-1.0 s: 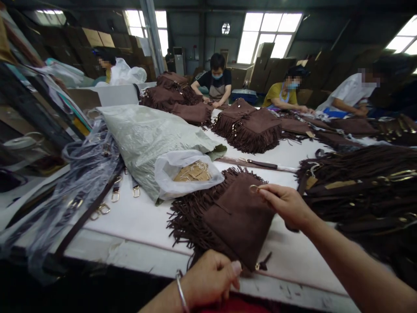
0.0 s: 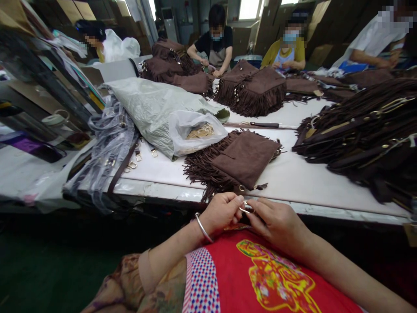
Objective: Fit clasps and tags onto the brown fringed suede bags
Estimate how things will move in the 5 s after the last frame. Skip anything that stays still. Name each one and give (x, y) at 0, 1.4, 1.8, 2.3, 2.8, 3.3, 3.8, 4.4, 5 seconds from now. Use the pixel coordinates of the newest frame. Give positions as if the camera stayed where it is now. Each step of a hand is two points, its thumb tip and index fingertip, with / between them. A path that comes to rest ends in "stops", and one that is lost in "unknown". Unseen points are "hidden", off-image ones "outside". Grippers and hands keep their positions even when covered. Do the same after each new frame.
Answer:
brown fringed suede bag: (238, 159) (238, 159) (238, 159) (241, 156) (246, 155) stops
brown wrist strap with metal clasp: (254, 211) (253, 200) (256, 192) (262, 189) (275, 188) (276, 187) (276, 184) (276, 190) (276, 186)
left hand: (245, 196)/(242, 210) (243, 191)/(245, 204) (241, 181)/(241, 194) (253, 183)/(250, 189) (259, 191)/(261, 185) (264, 184)/(260, 184) (272, 182)/(268, 189) (266, 182)/(263, 192) (264, 184)/(260, 185)
right hand: (250, 214)/(246, 212) (251, 203)/(246, 201) (254, 192)/(251, 190) (260, 190)/(260, 183) (273, 189)/(272, 183) (275, 190)/(271, 190) (274, 187)/(270, 191) (273, 192)/(269, 186) (273, 187)/(270, 183)

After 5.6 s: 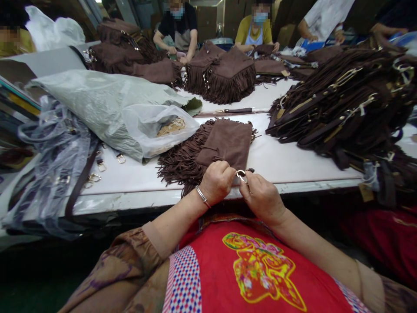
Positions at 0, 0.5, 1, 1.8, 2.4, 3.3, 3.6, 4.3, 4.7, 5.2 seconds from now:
brown wrist strap with metal clasp: (246, 179) (244, 178) (252, 186) stops
kraft paper tag with string: hidden hidden hidden (168, 128) (151, 115) (250, 176) (251, 189) (234, 181) (224, 185) (231, 180)
left hand: (236, 174)/(233, 178) (219, 171)/(224, 159) (174, 137)/(176, 137) (167, 132)/(171, 131) (149, 108)/(151, 111) (246, 182)/(242, 180) (260, 208)/(262, 200) (234, 185)/(232, 192) (221, 185)/(224, 188) (226, 184)/(226, 179)
right hand: (242, 182)/(241, 177) (244, 176)/(245, 187) (268, 170)/(261, 169) (267, 171)/(260, 169) (264, 172)/(258, 171) (263, 169)/(257, 174) (267, 158)/(269, 175) (238, 189)/(232, 189) (243, 178)/(241, 181) (242, 182)/(242, 185)

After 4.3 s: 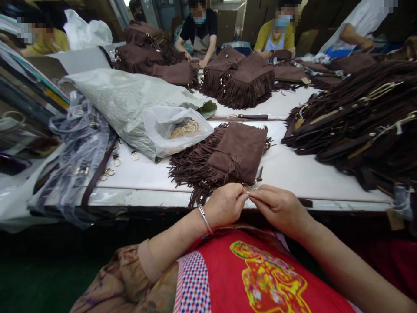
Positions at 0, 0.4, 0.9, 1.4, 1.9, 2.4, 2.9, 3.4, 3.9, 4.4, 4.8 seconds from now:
kraft paper tag with string: (248, 190) (236, 193) (244, 189) (243, 188) (240, 190) (237, 192) (249, 221) stops
left hand: (248, 195)/(245, 202) (233, 193)/(235, 196) (239, 193)/(238, 187) (239, 190)/(243, 185) (240, 189)/(245, 191) (232, 194)/(235, 197) (239, 220)/(239, 224) (236, 200)/(238, 207) (240, 198)/(243, 203) (241, 198)/(243, 203) (243, 198)/(243, 203)
right hand: (252, 200)/(245, 199) (258, 189)/(254, 191) (256, 192)/(255, 195) (252, 191)/(254, 197) (246, 187)/(249, 193) (257, 202)/(255, 197) (239, 205)/(235, 205) (242, 204)/(241, 210) stops

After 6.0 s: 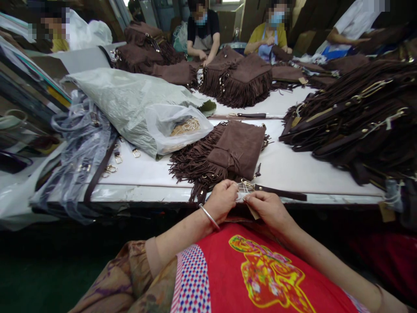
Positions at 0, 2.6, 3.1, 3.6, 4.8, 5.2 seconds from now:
brown fringed suede bag: (230, 150) hidden (347, 127) stops
kraft paper tag with string: (253, 210) hidden (346, 116) stops
brown fringed suede bag: hidden (213, 133) (205, 143) (216, 141) (232, 130) (237, 139)
left hand: (240, 185)/(239, 189) (243, 213)/(262, 191) unknown

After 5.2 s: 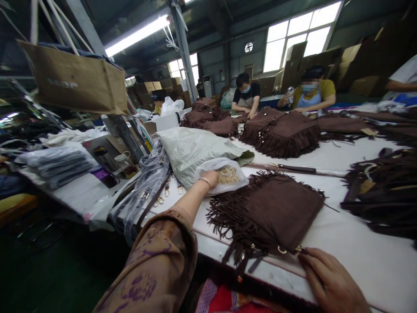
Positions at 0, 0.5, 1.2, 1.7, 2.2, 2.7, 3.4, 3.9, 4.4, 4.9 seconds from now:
kraft paper tag with string: (220, 177) (213, 166) (246, 207) (291, 263) (282, 251) (281, 251) (281, 265) (282, 276) outside (300, 309)
left hand: (220, 181)/(217, 179) (213, 164)/(213, 163) (295, 243)/(293, 243) (280, 263)/(284, 266) (284, 257)/(287, 255) (283, 257)/(286, 253) (282, 271)/(285, 279) (279, 260)/(280, 278) (287, 277)/(281, 280) (288, 280)/(281, 289)
right hand: (305, 267)/(299, 256) (305, 267)/(299, 256) (300, 241)/(286, 223) (307, 269)/(299, 266) (292, 242)/(288, 245) (296, 250)/(292, 251) (303, 271)/(295, 262) (287, 274)/(288, 285) (293, 289)/(291, 286) (282, 271)/(280, 277)

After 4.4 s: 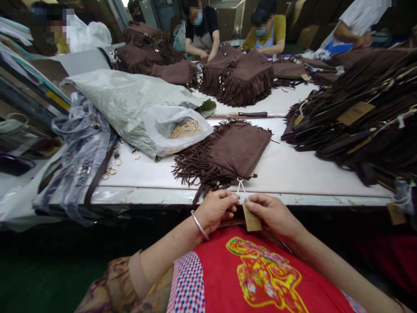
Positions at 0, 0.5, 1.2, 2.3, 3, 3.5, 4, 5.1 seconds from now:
kraft paper tag with string: (252, 217) (250, 212) (256, 202) (231, 201) (232, 181) hidden hidden hidden
brown wrist strap with metal clasp: (250, 114) (250, 114) (250, 114) (250, 114) (250, 114) (249, 111) (271, 105) (247, 196)
left hand: (242, 197)/(238, 200) (242, 199)/(238, 206) (239, 194)/(238, 195) (232, 213)/(230, 222) (228, 170)/(231, 168) (243, 110)/(241, 107) (257, 113)/(253, 120) (238, 190)/(238, 197)
right hand: (246, 203)/(244, 202) (238, 194)/(236, 199) (252, 192)/(247, 187) (261, 194)/(258, 175) (254, 182)/(249, 172) unknown

